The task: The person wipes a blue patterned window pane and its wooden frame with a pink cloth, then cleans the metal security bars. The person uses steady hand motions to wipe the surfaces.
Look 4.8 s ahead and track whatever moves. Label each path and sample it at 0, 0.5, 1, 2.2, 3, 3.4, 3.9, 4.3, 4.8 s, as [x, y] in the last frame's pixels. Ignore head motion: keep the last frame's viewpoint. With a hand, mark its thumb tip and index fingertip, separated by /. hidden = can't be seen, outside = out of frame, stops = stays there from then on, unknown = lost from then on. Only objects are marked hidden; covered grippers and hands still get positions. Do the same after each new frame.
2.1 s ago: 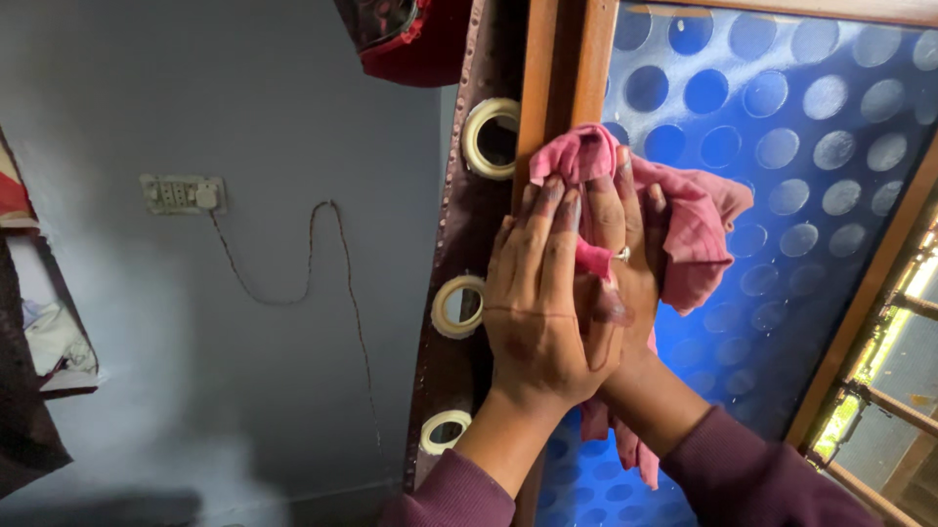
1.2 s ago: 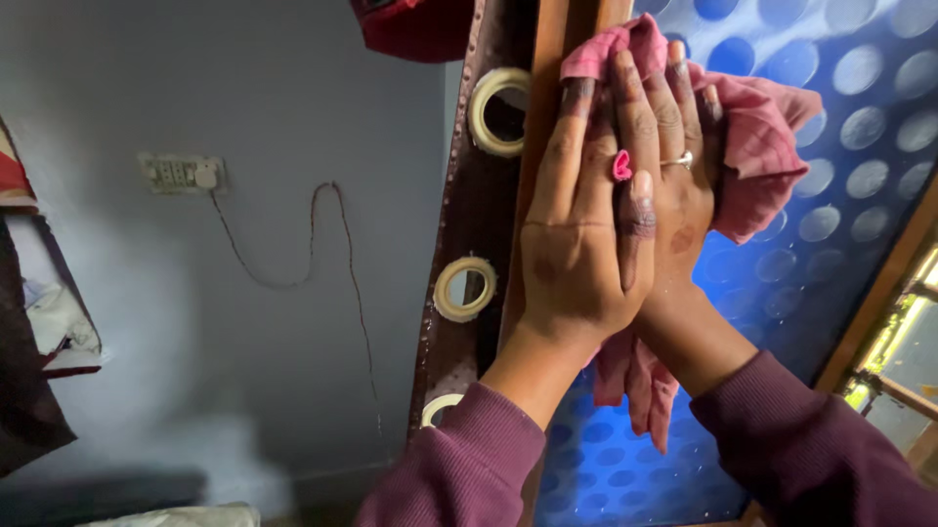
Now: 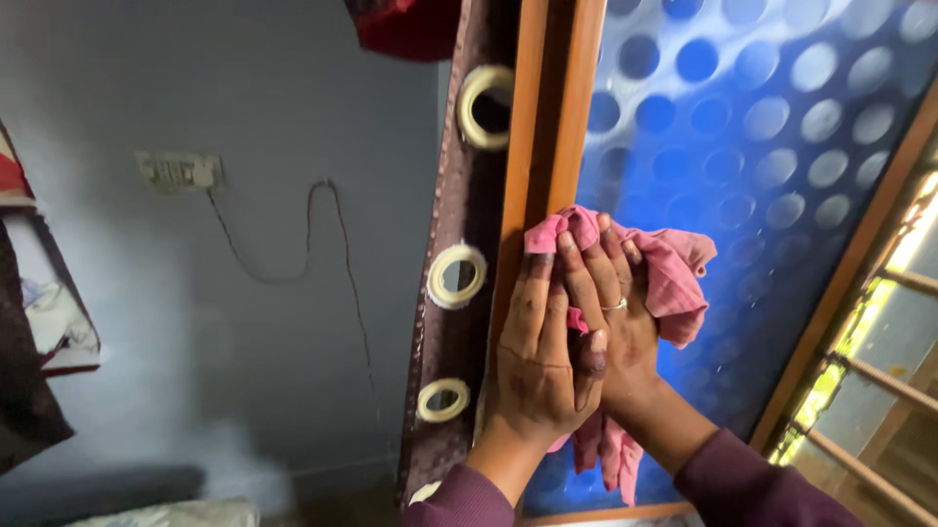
pink cloth: [652, 278] [783, 125] [767, 68] [937, 20] outside [925, 19] [847, 16] outside [869, 60]
left hand: [601, 332]/[559, 245] [700, 3]/outside [676, 15]/outside outside outside outside outside outside [748, 15]/outside
right hand: [558, 293]/[571, 229] [798, 65]/[830, 13] [705, 52]/outside outside outside outside outside outside [767, 36]/outside

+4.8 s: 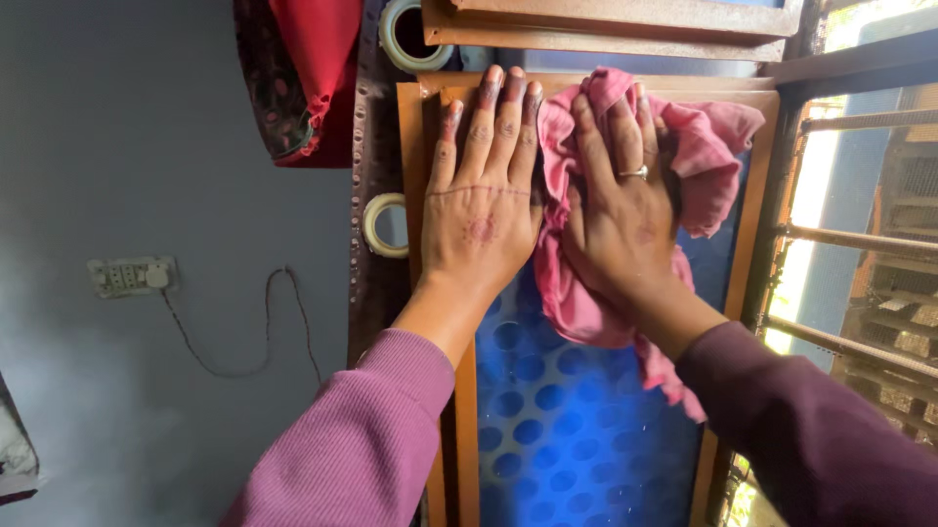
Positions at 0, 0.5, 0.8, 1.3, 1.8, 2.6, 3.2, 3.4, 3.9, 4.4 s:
pink cloth: [638, 198] [696, 233] [647, 251] [677, 238] [645, 209] [671, 191] [559, 147] [502, 170] [515, 179] [616, 123]
left hand: [547, 175]/[530, 81] [555, 178]/[535, 91] [562, 180]/[549, 100] [558, 187]/[542, 106] [568, 215]/[549, 116] [662, 201]/[638, 111] [527, 68]/[537, 34] [485, 80]/[486, 48] [514, 121]/[521, 75] [550, 125]/[531, 71]
right hand: [573, 183]/[582, 106] [683, 180]/[719, 115] [611, 222]/[642, 146] [638, 224]/[649, 149] [606, 154]/[642, 79] [640, 90]/[635, 77] [576, 149]/[611, 64] [511, 167]/[533, 70] [504, 167]/[534, 81] [614, 134]/[665, 66]

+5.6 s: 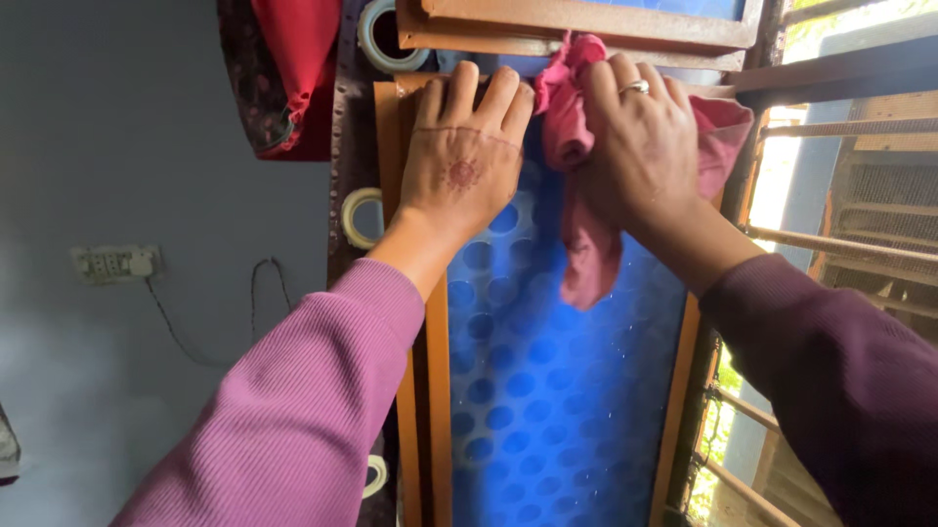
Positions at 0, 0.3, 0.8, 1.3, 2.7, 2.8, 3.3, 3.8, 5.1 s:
pink cloth: [601, 154] [699, 128] [691, 150] [710, 171] [694, 274] [692, 289] [661, 349] [659, 303] [482, 292]
left hand: [513, 128]/[515, 91] [529, 110]/[536, 63] [652, 139]/[651, 90] [670, 159]/[678, 85] [681, 189]/[709, 128] [684, 190]/[708, 129] [688, 196]/[695, 140] [692, 196]/[693, 144] [442, 329]/[452, 307]
right hand: [583, 141]/[590, 87] [673, 111]/[704, 60] [668, 110]/[718, 70] [708, 129]/[741, 96] [675, 253]/[712, 209] [668, 270]/[700, 229] [632, 359]/[662, 321] [627, 295]/[656, 263] [489, 358]/[501, 288]

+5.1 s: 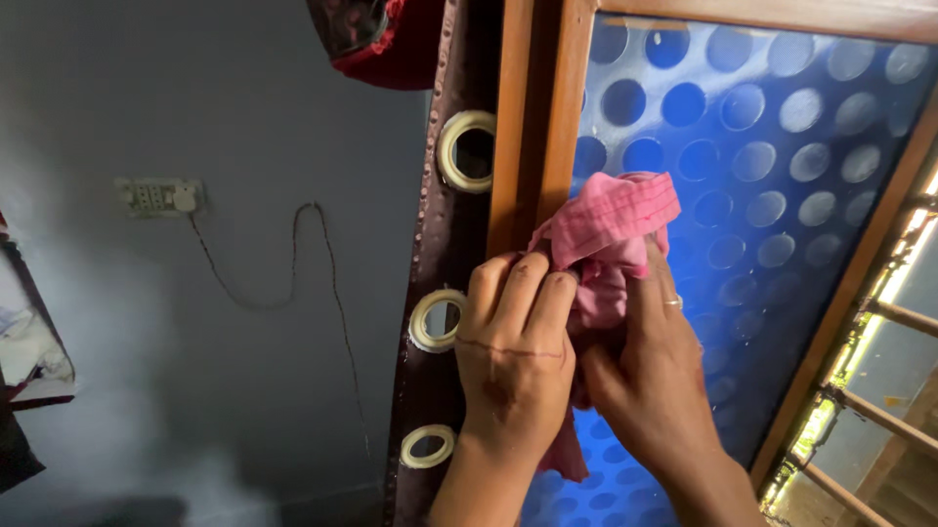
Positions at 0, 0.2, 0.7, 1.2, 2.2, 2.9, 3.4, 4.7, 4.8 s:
pink cloth: [604, 249] [599, 279] [583, 374] [564, 238] [556, 287] [519, 330] [535, 343] outside outside
left hand: [547, 297]/[567, 269] [540, 329]/[554, 315] [530, 435]/[536, 415] [582, 299]/[517, 252] [526, 353]/[507, 309] [505, 391]/[471, 359] [498, 418]/[446, 345] outside/[474, 501] outside/[478, 519]
right hand: [597, 335]/[622, 243] [574, 356]/[594, 274] [556, 434]/[565, 366] [576, 329]/[591, 288] [587, 365]/[592, 320] [521, 396]/[552, 346] [550, 398]/[561, 351] outside outside

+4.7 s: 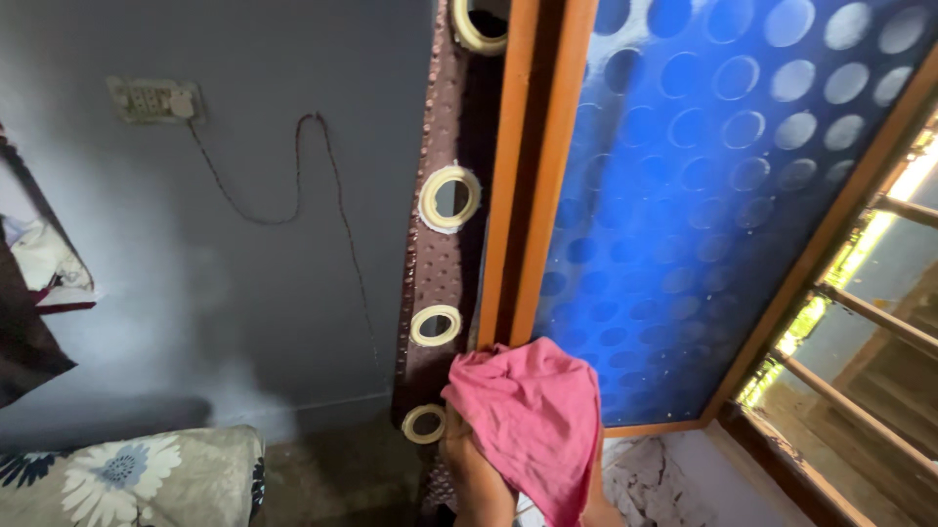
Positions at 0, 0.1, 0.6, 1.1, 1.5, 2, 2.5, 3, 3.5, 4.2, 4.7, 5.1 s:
pink cloth: [528, 417] [525, 431] [528, 448] [543, 440] [632, 424] [647, 417] [644, 427] [649, 418] [632, 421] [656, 424] stops
left hand: [486, 396]/[487, 360] [494, 410]/[490, 376] [525, 451]/[510, 420] [534, 432]/[506, 424] [602, 421]/[594, 413] [600, 407]/[610, 386] [587, 386]/[610, 361] [585, 388]/[610, 362] [586, 387]/[611, 362] [583, 383]/[610, 360] [586, 386]/[610, 361] [590, 388]/[611, 362]
right hand: [524, 426]/[524, 403] [525, 439]/[525, 417] [532, 452]/[531, 436] [545, 444]/[542, 435] [634, 416]/[639, 409] [644, 403]/[661, 403] [643, 407]/[690, 417] [652, 404]/[677, 403] [644, 417]/[670, 405] [682, 410]/[695, 408] [675, 410]/[688, 402] [669, 418]/[678, 408]

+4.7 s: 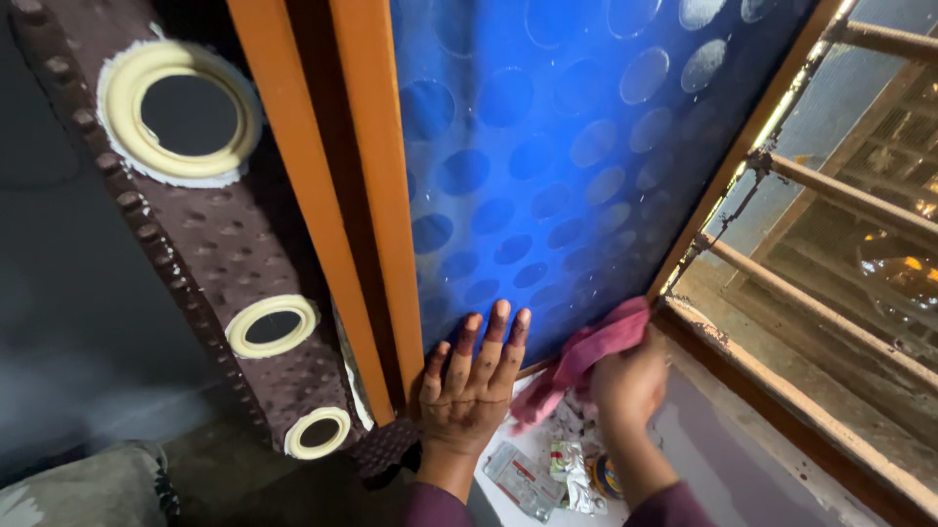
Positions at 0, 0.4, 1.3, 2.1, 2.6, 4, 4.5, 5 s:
left hand: [496, 348]/[524, 309] [501, 349]/[525, 310] [496, 348]/[523, 310] [500, 347]/[521, 311] [500, 349]/[526, 312] [509, 352]/[525, 313] [539, 365]/[531, 316] [538, 360]/[530, 315]
right hand: [612, 339]/[626, 323] [606, 352]/[615, 334] [630, 332]/[647, 318] [617, 332]/[625, 324] [631, 340]/[630, 328] [618, 316]/[592, 332] [598, 336]/[621, 308] [581, 349]/[613, 313]

